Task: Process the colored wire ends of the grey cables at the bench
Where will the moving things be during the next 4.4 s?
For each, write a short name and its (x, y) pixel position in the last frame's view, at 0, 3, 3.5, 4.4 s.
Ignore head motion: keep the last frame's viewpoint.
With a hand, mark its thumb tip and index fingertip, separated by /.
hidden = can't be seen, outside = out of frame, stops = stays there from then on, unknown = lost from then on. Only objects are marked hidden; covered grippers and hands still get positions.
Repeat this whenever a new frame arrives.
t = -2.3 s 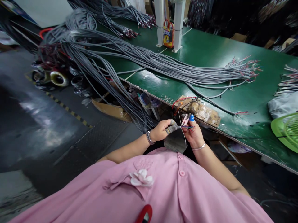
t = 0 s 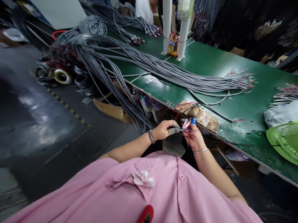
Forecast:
grey cable bunch with colored wire ends: hidden (155, 84) (175, 92) (221, 1)
left hand: (179, 132)/(179, 131) (151, 88)/(149, 81) (174, 96)/(170, 89) (212, 17)/(202, 16)

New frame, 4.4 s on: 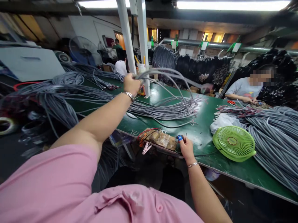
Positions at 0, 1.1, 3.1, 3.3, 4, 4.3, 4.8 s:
grey cable bunch with colored wire ends: (147, 74) (136, 125) (105, 203) (104, 208) (116, 187) (105, 175) (108, 169)
left hand: (144, 80)/(140, 78) (143, 127)/(137, 135) (107, 219)/(113, 207) outside/(109, 215) (121, 190)/(120, 196) (115, 175)/(121, 176) (119, 172)/(119, 171)
right hand: (180, 137)/(179, 142) (178, 138)/(177, 139) (108, 190)/(112, 180) (110, 191)/(111, 186) (133, 172)/(135, 169) (125, 179)/(126, 176) (135, 175)/(136, 175)

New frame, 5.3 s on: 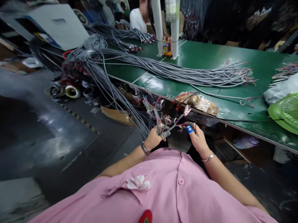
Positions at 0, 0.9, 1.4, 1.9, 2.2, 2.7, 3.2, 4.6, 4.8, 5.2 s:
grey cable bunch with colored wire ends: (161, 128) (151, 127) (154, 133) (152, 131) (157, 128) (166, 128) (157, 122) (166, 112) (167, 112) (169, 114)
left hand: (172, 134)/(168, 131) (158, 131)/(161, 134) (157, 138)/(163, 139) (160, 139)/(163, 134) (165, 136)/(168, 133) (169, 138)/(172, 138) (163, 127)/(166, 127) (176, 115)/(178, 114) (177, 116)/(179, 114) (179, 118)/(180, 117)
right hand: (187, 128)/(185, 125) (175, 131)/(177, 120) (172, 134)/(172, 138) (188, 132)/(187, 139) (188, 128)/(185, 138) (176, 136)/(181, 140) (192, 123)/(188, 128) (190, 108)/(187, 116) (192, 107)/(188, 115) (192, 103)/(188, 111)

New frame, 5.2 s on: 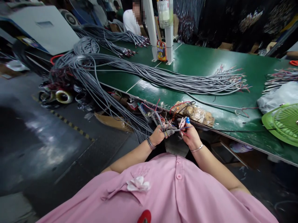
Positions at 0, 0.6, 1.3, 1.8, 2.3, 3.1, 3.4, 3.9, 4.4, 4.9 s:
grey cable bunch with colored wire ends: (164, 128) (163, 130) (157, 142) (155, 143) (158, 131) (166, 126) (166, 128) (157, 139) (158, 151) (166, 143)
left hand: (174, 132)/(175, 130) (171, 139)/(173, 136) (166, 152)/(165, 148) (164, 153)/(162, 148) (166, 134)/(168, 131) (175, 131)/(175, 130) (173, 133)/(174, 132) (165, 146)/(167, 143) (165, 156)/(165, 160) (173, 155)/(174, 153)
right hand: (188, 116)/(184, 124) (190, 123)/(183, 128) (185, 142)/(183, 148) (188, 135)/(189, 137) (184, 125)/(183, 130) (187, 117)/(182, 124) (192, 119)/(183, 126) (192, 130)/(183, 137) (178, 148)/(177, 146) (198, 137)/(195, 137)

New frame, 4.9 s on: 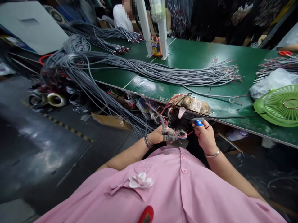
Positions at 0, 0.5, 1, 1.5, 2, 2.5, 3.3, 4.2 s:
grey cable bunch with colored wire ends: (167, 131) (161, 134) (150, 124) (155, 127) (161, 131) (162, 117) (166, 117) (166, 123)
right hand: (196, 122)/(193, 123) (178, 129)/(179, 137) (184, 125)/(183, 127) (169, 128)/(165, 128) (186, 126)/(183, 129) (185, 110)/(182, 117) (184, 107)/(184, 115) (187, 108)/(182, 114)

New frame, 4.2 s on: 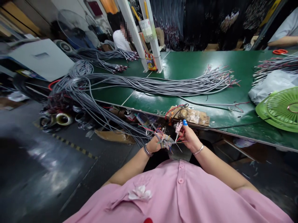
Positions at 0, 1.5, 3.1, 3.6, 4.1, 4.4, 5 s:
grey cable bunch with colored wire ends: (163, 140) (161, 136) (161, 155) (158, 146) (151, 148) (158, 151) (162, 149)
left hand: (171, 144)/(172, 144) (169, 139)/(170, 137) (167, 159)/(169, 156) (166, 153)/(169, 139) (158, 147)/(165, 144) (165, 152)/(170, 153) (170, 152)/(168, 151)
right hand: (183, 121)/(180, 128) (180, 123)/(181, 129) (189, 128)/(183, 133) (173, 151)/(172, 147) (170, 150)/(171, 148) (165, 157)/(165, 155) (171, 148)/(173, 146)

